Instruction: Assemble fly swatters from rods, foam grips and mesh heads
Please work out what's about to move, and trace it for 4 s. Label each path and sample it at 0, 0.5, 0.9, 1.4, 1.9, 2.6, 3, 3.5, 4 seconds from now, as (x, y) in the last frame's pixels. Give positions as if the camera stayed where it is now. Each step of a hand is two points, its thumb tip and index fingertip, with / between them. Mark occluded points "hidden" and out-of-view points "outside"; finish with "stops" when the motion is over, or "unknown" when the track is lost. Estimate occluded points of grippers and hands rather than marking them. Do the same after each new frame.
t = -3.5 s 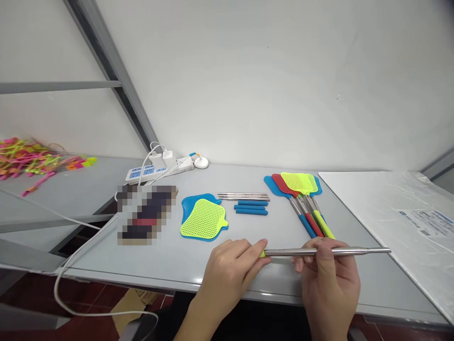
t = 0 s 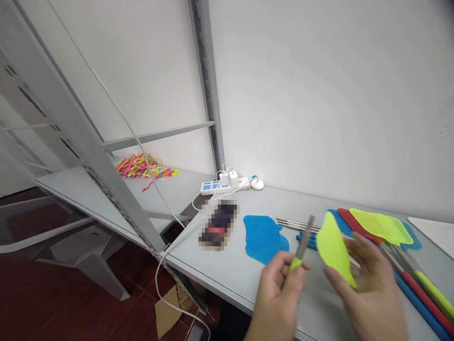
telescopic metal rod with lime grip: (297, 262) (337, 277) (328, 300) (330, 301) (329, 302) (326, 299) (338, 314) (341, 306) (344, 298)
lime mesh swatter head: (335, 248) (387, 278) (436, 306) outside outside (441, 296) outside outside hidden
left hand: (302, 264)/(306, 265) (350, 279)/(352, 287) (331, 307)/(336, 308) (330, 310)/(335, 299) (330, 311)/(331, 300) (328, 308)/(334, 299) (339, 317)/(352, 310) unknown

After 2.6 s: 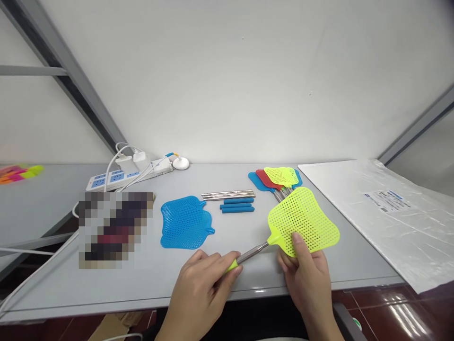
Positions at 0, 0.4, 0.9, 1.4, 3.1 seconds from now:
telescopic metal rod with lime grip: (236, 263) (239, 276) (242, 266) (245, 257) (230, 251)
lime mesh swatter head: (302, 223) (328, 232) (309, 235) hidden (395, 225)
left hand: (237, 271)/(242, 259) (241, 277)/(250, 265) unknown
right hand: (293, 232)/(294, 247) (291, 250)/(297, 279) (277, 253)/(270, 256) unknown

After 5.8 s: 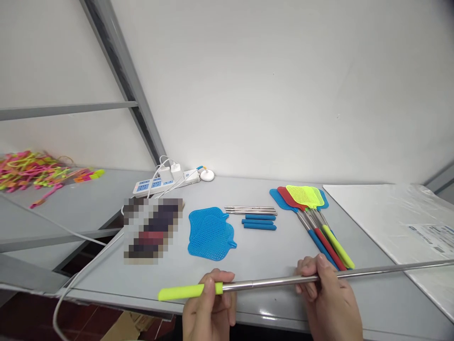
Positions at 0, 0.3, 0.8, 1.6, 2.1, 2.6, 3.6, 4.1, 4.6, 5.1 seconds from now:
telescopic metal rod with lime grip: (309, 279) (316, 272) (312, 266) (299, 277) (246, 268) (247, 272) (229, 280) (251, 271) (359, 243) (327, 227)
lime mesh swatter head: hidden hidden hidden (451, 279) (410, 246) (374, 263) (328, 265) (335, 240) (397, 158) (302, 193)
right hand: (318, 254)/(305, 276) (330, 247)/(321, 268) (287, 254)/(259, 250) (321, 254)/(292, 246) (383, 248)/(342, 230) (334, 246)/(308, 232) (317, 254)/(301, 239) (308, 248)/(287, 231) (348, 233)/(331, 231) (321, 219)/(316, 213)

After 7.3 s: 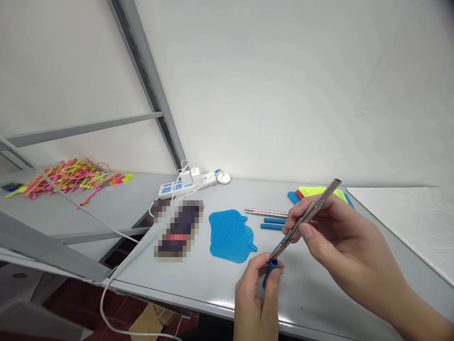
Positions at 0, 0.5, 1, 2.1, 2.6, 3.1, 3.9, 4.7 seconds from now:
blue foam grip: (270, 272) (278, 270) (285, 267) hidden (254, 262) (185, 292) (207, 266) (247, 242)
telescopic metal rod: (305, 220) (302, 239) (302, 244) (290, 247) (254, 232) (204, 250) (221, 230) (270, 220)
blue mesh swatter head: (231, 241) (231, 241) (231, 241) (231, 241) (231, 241) (231, 245) (229, 242) (290, 221)
left hand: (275, 268)/(275, 259) (289, 261)/(290, 259) (291, 262)/(297, 246) (291, 260)/(301, 248) (257, 257)/(262, 246) (194, 279)/(196, 261) (216, 254)/(220, 243) (260, 236)/(264, 242)
right hand: (299, 224)/(295, 219) (286, 237)/(281, 234) (287, 217)/(286, 243) (273, 230)/(276, 253) (246, 228)/(239, 225) (227, 261)/(230, 229) (230, 256)/(226, 218) unknown

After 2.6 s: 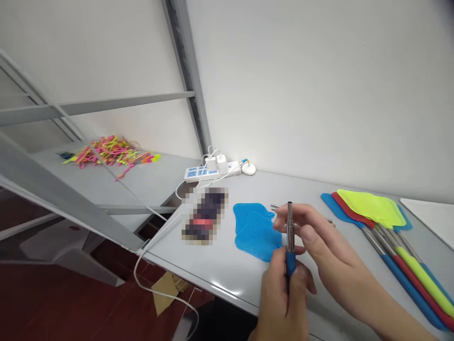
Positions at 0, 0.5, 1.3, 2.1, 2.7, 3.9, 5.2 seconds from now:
blue foam grip: (291, 265) (215, 279) (236, 257) (281, 242) (290, 228) (313, 312) outside
telescopic metal rod: (290, 232) (233, 241) (252, 223) (310, 222) (317, 223) (373, 325) outside
blue mesh swatter head: (257, 236) (256, 238) (257, 236) (334, 227) (418, 217) outside hidden
left hand: (298, 263)/(297, 248) (224, 269)/(225, 250) (247, 248)/(248, 235) (298, 238)/(299, 244) (302, 227)/(297, 234) (340, 324)/(321, 316) outside
right hand: (293, 230)/(277, 223) (251, 254)/(256, 222) (256, 251)/(256, 210) unknown

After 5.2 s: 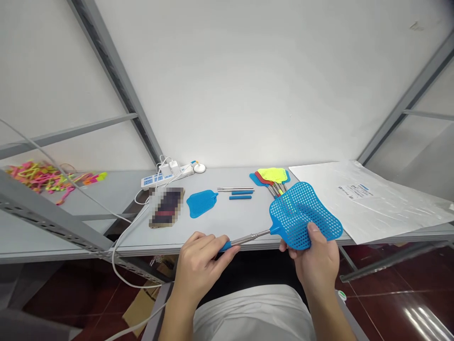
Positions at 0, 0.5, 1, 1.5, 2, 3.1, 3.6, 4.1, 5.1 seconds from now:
blue foam grip: (223, 248) (225, 249) (233, 249) (233, 254) (210, 234) (187, 237) (214, 239) (211, 241) (188, 231)
telescopic metal rod: (250, 238) (249, 240) (253, 241) (257, 242) (244, 232) (241, 232) (270, 229) (269, 234) (275, 227)
blue mesh swatter head: (304, 216) (302, 220) (299, 218) (297, 216) (287, 227) (303, 222) (323, 214) (325, 220) (350, 214)
left hand: (233, 248)/(229, 248) (235, 248)/(231, 248) (242, 250)/(240, 251) (243, 251)/(247, 247) (232, 232)/(242, 229) (211, 234)/(219, 233) (238, 231)/(244, 232) (252, 235)/(258, 233) (221, 227)/(229, 230)
right hand: (309, 221)/(303, 229) (304, 225)/(299, 231) (275, 227)/(272, 233) (276, 225)/(270, 229) (267, 228)/(259, 232) (280, 222)/(274, 225) (269, 226)/(265, 227) (255, 236)/(259, 238) (275, 225)/(272, 224)

